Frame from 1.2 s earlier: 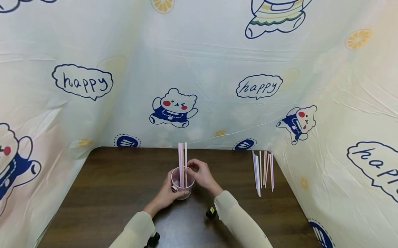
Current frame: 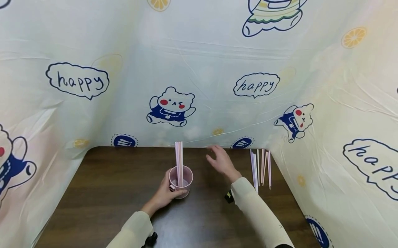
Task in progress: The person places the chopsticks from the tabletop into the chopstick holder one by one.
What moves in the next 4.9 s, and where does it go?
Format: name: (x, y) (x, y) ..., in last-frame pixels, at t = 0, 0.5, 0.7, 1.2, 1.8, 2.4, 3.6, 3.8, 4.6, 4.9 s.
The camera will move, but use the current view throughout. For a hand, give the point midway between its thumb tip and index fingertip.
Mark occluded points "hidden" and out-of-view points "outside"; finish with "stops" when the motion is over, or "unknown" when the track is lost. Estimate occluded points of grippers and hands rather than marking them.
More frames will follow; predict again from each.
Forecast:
purple chopstick: (252, 168) (252, 168) (252, 168) (252, 168) (253, 161) (251, 166) (223, 174) (222, 178) (211, 161) (208, 152)
right hand: (201, 153) (223, 154) (231, 157) (241, 163) (244, 167) (242, 161) (219, 171) (215, 175) (206, 155) (203, 146)

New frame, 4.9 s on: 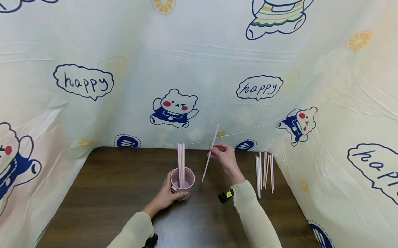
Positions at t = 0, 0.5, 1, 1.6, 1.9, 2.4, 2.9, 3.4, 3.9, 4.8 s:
purple chopstick: (210, 154) (203, 149) (195, 159) (189, 163) (189, 164) (187, 165) (184, 165) hidden hidden hidden
right hand: (205, 148) (197, 147) (190, 156) (183, 162) (182, 163) (179, 165) (182, 163) (198, 157) (224, 160) (246, 169)

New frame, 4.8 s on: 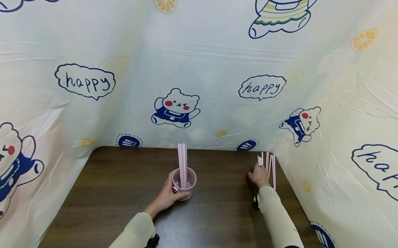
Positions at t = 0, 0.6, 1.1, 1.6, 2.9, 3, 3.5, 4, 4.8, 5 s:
purple chopstick: (258, 161) (257, 174) (255, 175) (252, 173) (239, 173) (238, 173) (235, 170) (229, 160) (208, 148) (204, 148)
right hand: (248, 169) (249, 171) (249, 170) (246, 167) (232, 169) (232, 169) (228, 166) (222, 153) (201, 143) (196, 143)

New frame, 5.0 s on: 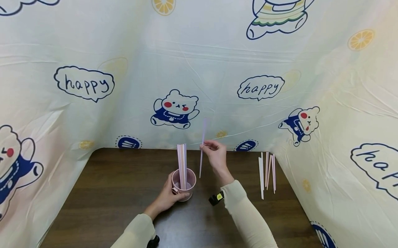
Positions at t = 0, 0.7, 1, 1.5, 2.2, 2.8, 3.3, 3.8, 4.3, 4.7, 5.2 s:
purple chopstick: (203, 148) (193, 155) (191, 158) (190, 164) (188, 166) (186, 167) hidden hidden hidden hidden hidden
right hand: (195, 144) (186, 156) (185, 159) (184, 165) (182, 169) (195, 160) (220, 162) (240, 166) (248, 170) stops

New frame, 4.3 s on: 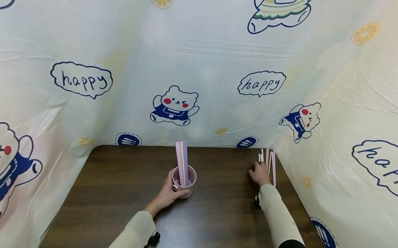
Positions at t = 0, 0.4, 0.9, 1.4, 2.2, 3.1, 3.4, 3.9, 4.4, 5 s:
white chopstick: (259, 158) (257, 172) (255, 172) (250, 172) (242, 176) (225, 162) (218, 155) (207, 152) (203, 148) (193, 159)
right hand: (248, 167) (251, 164) (250, 166) (248, 169) (239, 173) (222, 155) (215, 148) (204, 144) (199, 141) (188, 153)

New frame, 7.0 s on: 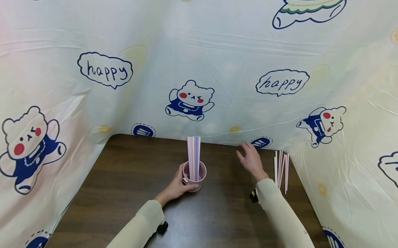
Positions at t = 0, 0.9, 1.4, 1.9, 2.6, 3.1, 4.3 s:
white chopstick: (275, 174) (275, 174) (272, 166) (266, 166) (253, 173) (244, 176) (228, 153)
right hand: (232, 149) (263, 159) (265, 164) (261, 164) (253, 167) (242, 167) (229, 141)

